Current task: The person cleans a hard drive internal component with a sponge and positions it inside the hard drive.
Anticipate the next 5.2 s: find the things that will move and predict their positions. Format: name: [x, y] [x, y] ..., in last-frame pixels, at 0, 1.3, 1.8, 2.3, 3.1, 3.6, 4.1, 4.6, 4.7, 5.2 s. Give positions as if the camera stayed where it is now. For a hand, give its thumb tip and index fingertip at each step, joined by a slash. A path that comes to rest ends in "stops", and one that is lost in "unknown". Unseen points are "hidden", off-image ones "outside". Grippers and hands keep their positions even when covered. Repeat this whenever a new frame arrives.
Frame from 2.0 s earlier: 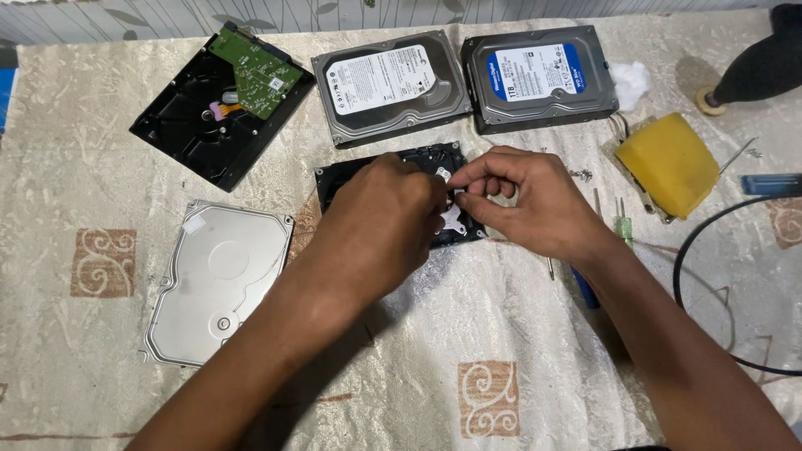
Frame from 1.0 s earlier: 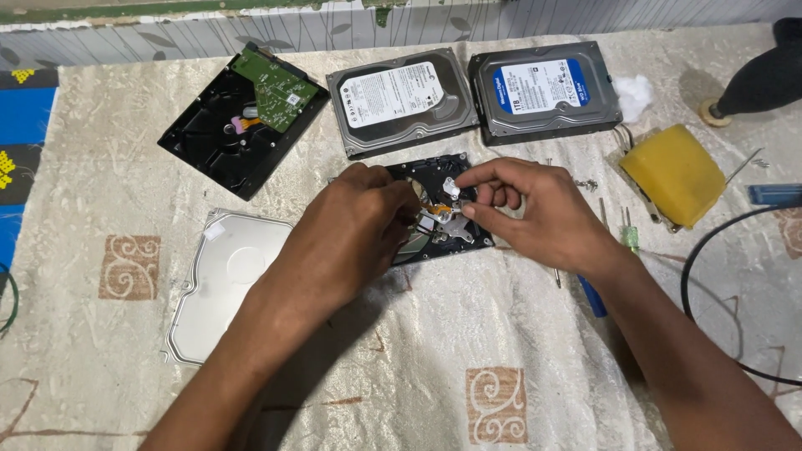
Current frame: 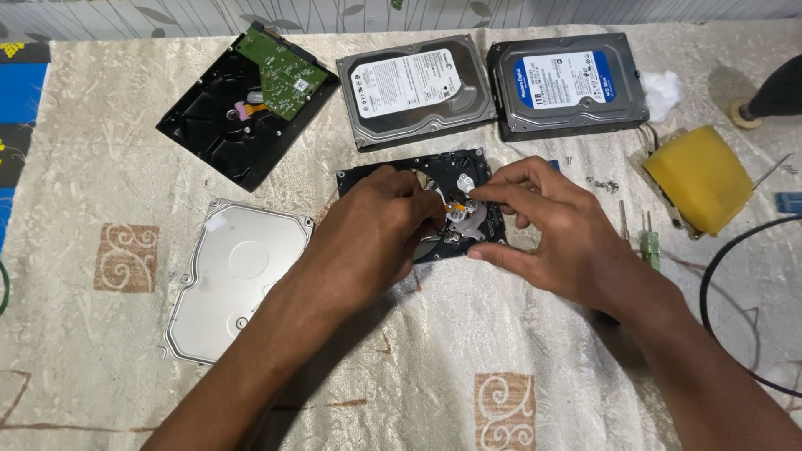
curved silver magnet bracket: [472, 223] [472, 223] [472, 223] [472, 223] [472, 223] [472, 223] [472, 223] [472, 223] [472, 223] [490, 223]
left hand: [424, 226]/[435, 225] [397, 228]/[431, 212] [401, 225]/[426, 221] [444, 249]/[447, 222] [424, 260]/[442, 237] [417, 257]/[444, 239] [429, 245]/[441, 225] [436, 239]/[442, 224] [435, 243]/[442, 232] [447, 246]/[453, 233]
right hand: [476, 259]/[473, 192] [472, 251]/[470, 189] [467, 253]/[471, 189] [494, 224]/[481, 181] [490, 249]/[478, 195] [486, 251]/[475, 196] [479, 249]/[476, 199] [483, 245]/[479, 199] [488, 241]/[480, 198] [492, 221]/[488, 200]

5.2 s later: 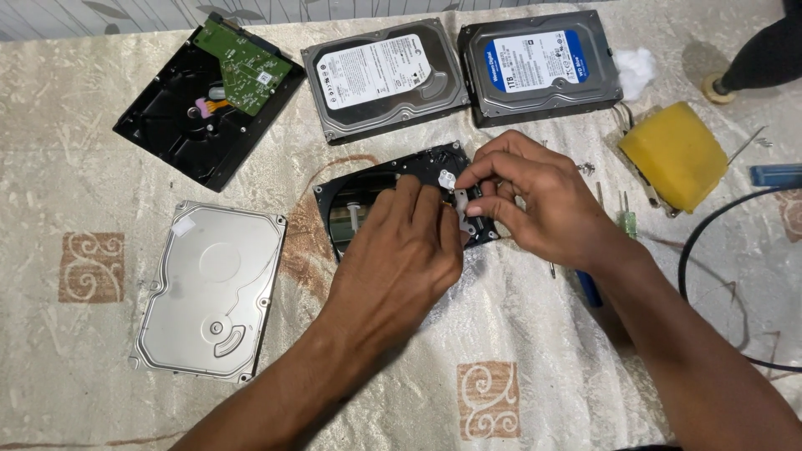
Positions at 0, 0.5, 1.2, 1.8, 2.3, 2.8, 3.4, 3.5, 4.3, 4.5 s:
curved silver magnet bracket: [462, 210] [466, 212] [466, 212] [469, 210] [478, 174] [494, 195] [466, 234] [468, 234] stops
left hand: [422, 236]/[427, 223] [427, 237]/[430, 234] [437, 241]/[434, 232] [392, 247]/[434, 232] [450, 193]/[450, 176] [425, 167]/[414, 136] [439, 195]/[437, 193] [439, 195]/[436, 191] [430, 210]/[431, 206] [426, 209]/[424, 177]
right hand: [466, 208]/[461, 187] [473, 212]/[464, 188] [474, 215]/[466, 190] [474, 209]/[469, 187] [485, 225]/[479, 206] [496, 174]/[514, 184] [492, 229]/[477, 214] [490, 229]/[476, 212] [485, 233]/[486, 223] [477, 212]/[491, 220]

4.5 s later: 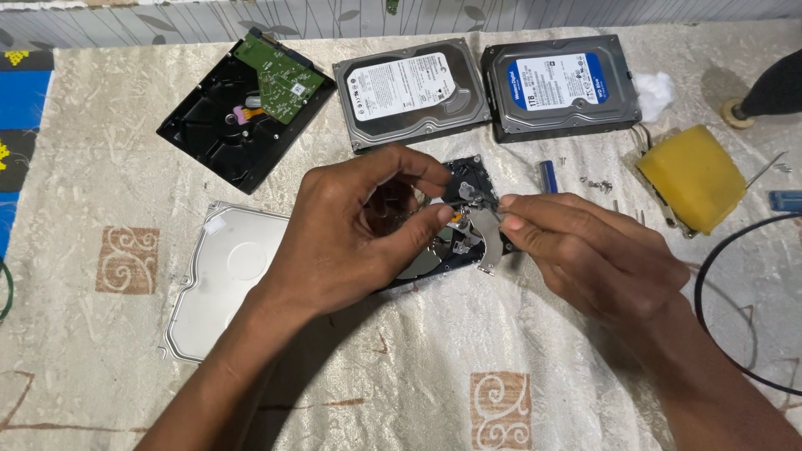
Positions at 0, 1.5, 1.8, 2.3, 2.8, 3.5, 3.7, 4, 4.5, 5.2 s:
curved silver magnet bracket: [489, 236] [468, 212] [471, 205] [519, 166] [495, 191] [458, 233] [458, 236] stops
left hand: [448, 215]/[448, 185] [435, 233]/[452, 239] [450, 223]/[443, 202] [445, 288]/[417, 156] [435, 295]/[425, 152] [455, 293]/[483, 197] [456, 274]/[475, 207] [449, 278]/[475, 218] [453, 287]/[466, 210] [458, 289]/[472, 206]
right hand: [497, 220]/[511, 228] [488, 218]/[494, 222] [487, 212]/[504, 223] [536, 178]/[544, 200] [514, 193]/[526, 207] [480, 238]/[478, 243] [481, 241]/[480, 246] [484, 241]/[478, 245] [477, 245]/[476, 251] [478, 246]/[477, 250]

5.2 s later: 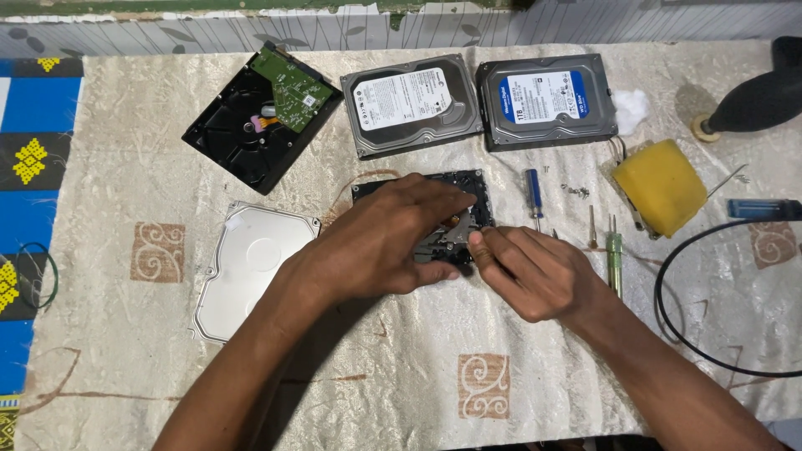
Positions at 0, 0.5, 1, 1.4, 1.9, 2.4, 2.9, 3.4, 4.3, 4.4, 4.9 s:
curved silver magnet bracket: [456, 233] [460, 227] [461, 232] [464, 229] [467, 222] [463, 223] [470, 227] [474, 226] [469, 228] stops
left hand: [454, 280]/[470, 199] [439, 238]/[463, 181] [461, 227]/[478, 215] [477, 220]/[484, 211] [482, 213]/[487, 207] [478, 213]/[478, 203] [482, 213]/[488, 207] [461, 263]/[479, 212] [442, 246]/[474, 212] [441, 243]/[472, 213] [448, 236]/[472, 216]
right hand: [475, 238]/[474, 242] [478, 233]/[479, 242] [482, 238]/[488, 257] [481, 237]/[488, 250] [482, 232]/[484, 227] [476, 231]/[477, 229] [487, 235]/[486, 234] [490, 231]/[492, 232] [485, 235]/[486, 236] stops

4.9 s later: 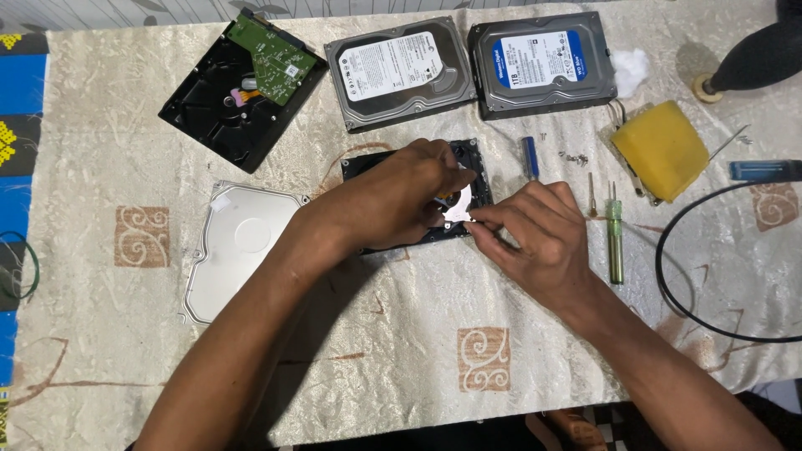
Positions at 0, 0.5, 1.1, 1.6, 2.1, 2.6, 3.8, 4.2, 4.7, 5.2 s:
left hand: [438, 216]/[462, 194] [438, 215]/[461, 191] [438, 221]/[458, 199] [439, 227]/[451, 208] [437, 227]/[446, 207] [441, 227]/[451, 205] [427, 217]/[440, 196] [422, 237]/[431, 228] [420, 222]/[431, 218] [417, 216]/[431, 210]
right hand: [475, 215]/[474, 218] [475, 215]/[477, 217] [475, 217]/[477, 220] [477, 221]/[476, 222] [478, 224]/[475, 221] [489, 227]/[483, 217] [481, 228]/[477, 224] stops

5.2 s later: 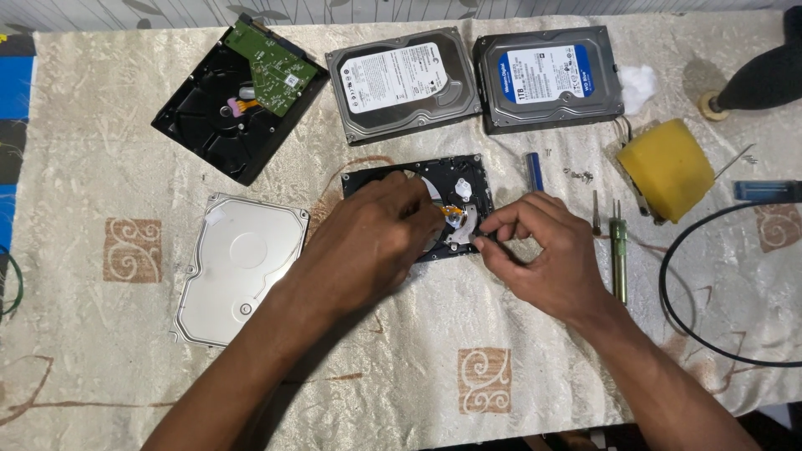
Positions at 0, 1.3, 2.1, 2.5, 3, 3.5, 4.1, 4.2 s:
left hand: [423, 227]/[437, 221] [432, 233]/[436, 226] [429, 231]/[433, 228] [431, 228]/[433, 226] [427, 281]/[455, 245] [457, 269]/[460, 252] [426, 280]/[454, 234] [426, 286]/[452, 235]
right hand: [483, 241]/[486, 231] [487, 241]/[484, 237] [487, 242]/[485, 237] [486, 240]/[484, 237] [691, 147]/[682, 153] [639, 171]/[711, 123] [641, 183]/[685, 137] [650, 179]/[703, 134]

